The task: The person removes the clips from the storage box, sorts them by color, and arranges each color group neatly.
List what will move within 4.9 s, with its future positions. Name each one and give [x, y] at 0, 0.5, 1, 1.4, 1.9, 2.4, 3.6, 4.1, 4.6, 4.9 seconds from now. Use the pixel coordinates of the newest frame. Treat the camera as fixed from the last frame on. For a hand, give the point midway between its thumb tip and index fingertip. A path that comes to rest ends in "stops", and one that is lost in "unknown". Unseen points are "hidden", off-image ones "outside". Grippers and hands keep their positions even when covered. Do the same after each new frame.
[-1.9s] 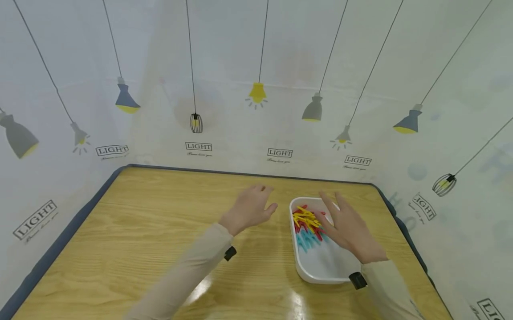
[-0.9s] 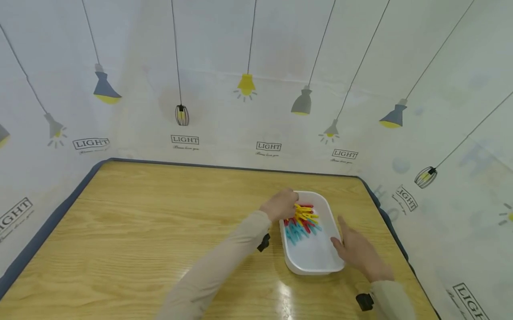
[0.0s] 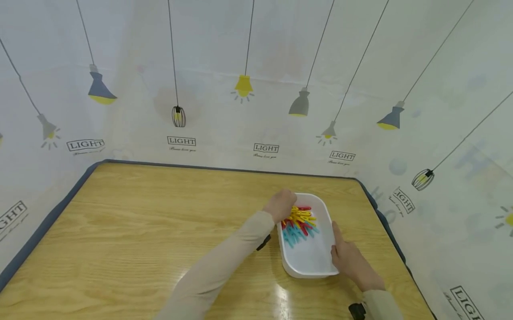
yellow clothes clip: hidden [296, 204] [284, 196] [264, 188] [232, 191] [198, 198] [174, 204] stops
left hand: [288, 204] [294, 198] [280, 192] [260, 186] [229, 190] [195, 197] [171, 204] [204, 180] [265, 180] [287, 191]

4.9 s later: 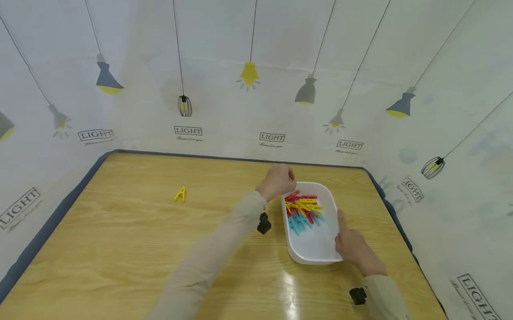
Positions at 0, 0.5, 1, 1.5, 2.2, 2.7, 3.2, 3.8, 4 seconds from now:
yellow clothes clip: hidden hidden hidden hidden [298, 198] [282, 184] [258, 186] [222, 188] [214, 188]
left hand: [292, 181] [304, 197] [301, 198] [300, 197] [293, 189] [278, 178] [255, 180] [218, 185] [209, 186]

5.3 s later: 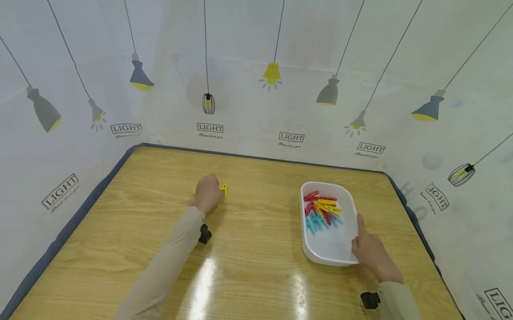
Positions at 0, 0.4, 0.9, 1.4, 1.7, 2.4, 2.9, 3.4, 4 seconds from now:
left hand: [223, 190] [250, 179] [333, 192] [334, 208] [334, 211] [332, 213] [332, 202] [328, 199] [326, 198]

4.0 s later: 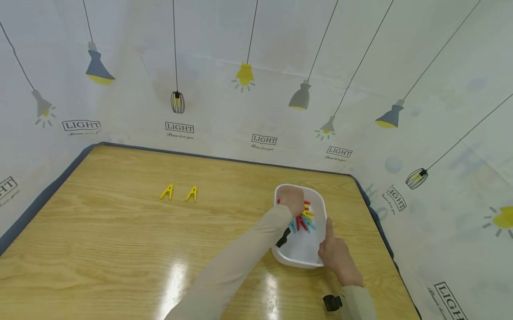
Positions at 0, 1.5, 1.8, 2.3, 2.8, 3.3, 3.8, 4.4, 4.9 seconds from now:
yellow clothes clip: hidden [292, 178] [280, 176] [265, 175] [249, 177] [231, 182] [220, 189] [215, 194] [217, 195]
left hand: [297, 200] [287, 177] [276, 176] [262, 176] [247, 179] [230, 183] [219, 190] [214, 196] [215, 197]

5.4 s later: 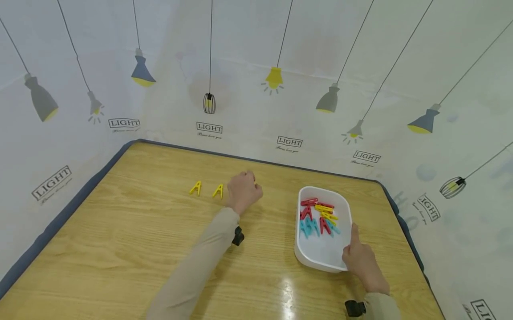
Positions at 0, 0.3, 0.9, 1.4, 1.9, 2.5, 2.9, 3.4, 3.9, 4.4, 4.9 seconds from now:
yellow clothes clip: hidden hidden hidden hidden hidden hidden hidden hidden hidden [329, 209] [341, 198]
left hand: [255, 186] [276, 185] [299, 188] [318, 190] [332, 199] [331, 209] [329, 209] [326, 207] [322, 199] [324, 201] [335, 195]

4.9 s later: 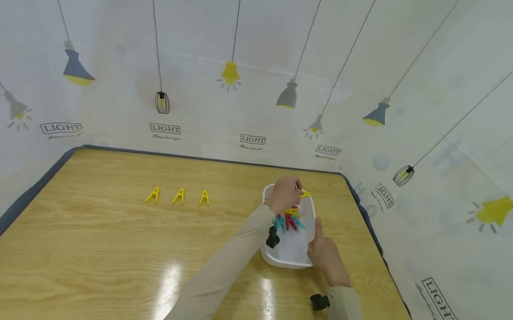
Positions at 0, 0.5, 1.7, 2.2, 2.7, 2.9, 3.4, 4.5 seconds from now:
yellow clothes clip: [305, 194] [298, 191] [253, 183] [241, 185] [232, 188] [228, 191] [226, 198] [225, 197]
left hand: [299, 192] [294, 187] [248, 180] [236, 183] [226, 190] [223, 195] [221, 202] [225, 198]

